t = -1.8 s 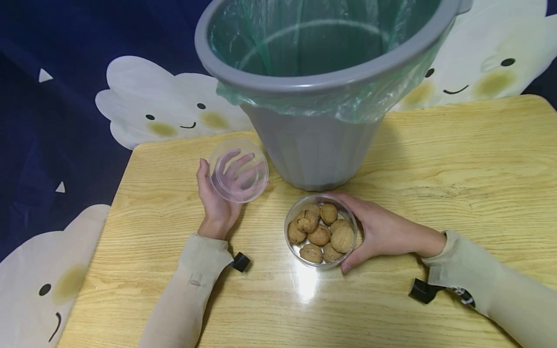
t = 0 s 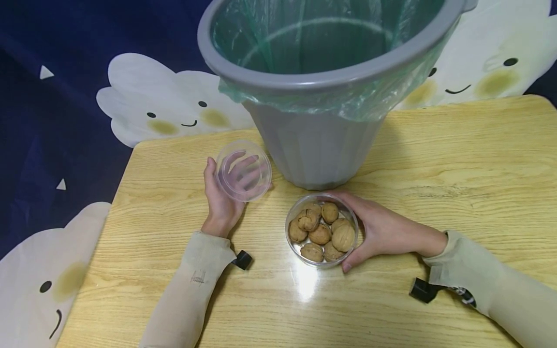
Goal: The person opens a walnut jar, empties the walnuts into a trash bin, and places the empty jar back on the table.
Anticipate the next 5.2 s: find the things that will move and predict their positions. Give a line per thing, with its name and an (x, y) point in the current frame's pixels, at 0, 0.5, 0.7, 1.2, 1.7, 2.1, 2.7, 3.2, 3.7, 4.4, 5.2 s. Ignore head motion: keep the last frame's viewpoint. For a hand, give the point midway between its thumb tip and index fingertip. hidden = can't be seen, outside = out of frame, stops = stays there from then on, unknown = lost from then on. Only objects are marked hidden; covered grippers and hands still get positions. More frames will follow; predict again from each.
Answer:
clear round plastic lid: (244, 171) (242, 170) (241, 170) (239, 170) (246, 174) (244, 174) (245, 174) (248, 177) (251, 179) (253, 181) (254, 184)
left hand: (231, 154) (227, 154) (226, 155) (224, 155) (226, 154) (227, 153) (230, 153) (234, 155) (237, 155) (240, 157) (242, 160)

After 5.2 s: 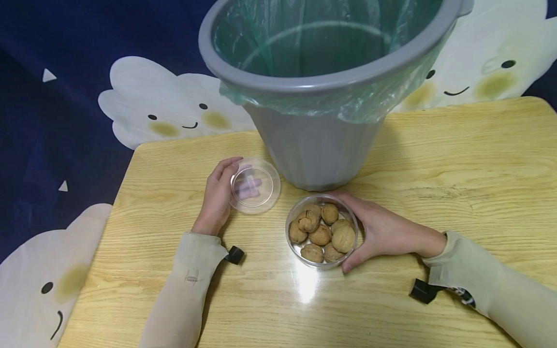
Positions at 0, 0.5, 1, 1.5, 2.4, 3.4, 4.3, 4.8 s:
clear round plastic lid: (254, 186) (255, 187) (254, 188) (254, 188) (257, 189) (258, 193) stops

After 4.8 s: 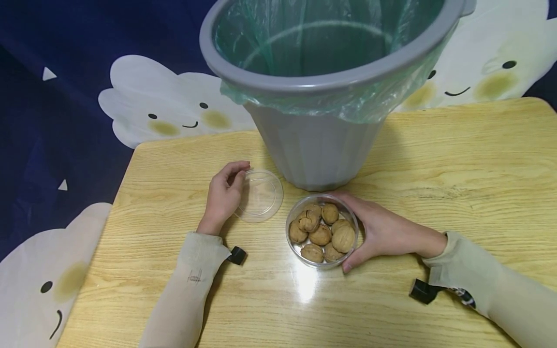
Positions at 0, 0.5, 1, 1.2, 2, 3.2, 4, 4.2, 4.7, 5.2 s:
left hand: (249, 168) (248, 166) (246, 163) (244, 163) (238, 162) (233, 158) (218, 144) (215, 139) (210, 125) (205, 110)

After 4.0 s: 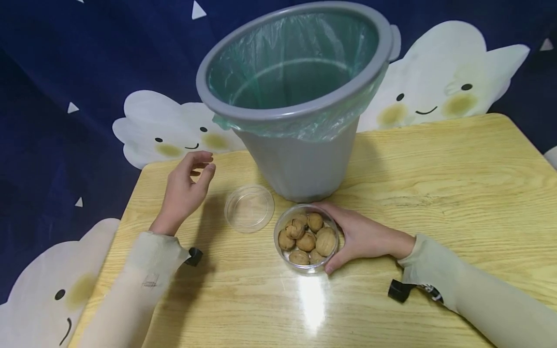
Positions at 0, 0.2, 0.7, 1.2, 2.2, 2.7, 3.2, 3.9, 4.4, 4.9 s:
left hand: (215, 160) (212, 156) (207, 144) (203, 132) (188, 98) (186, 87) (184, 76) (191, 63) (203, 61) (207, 52)

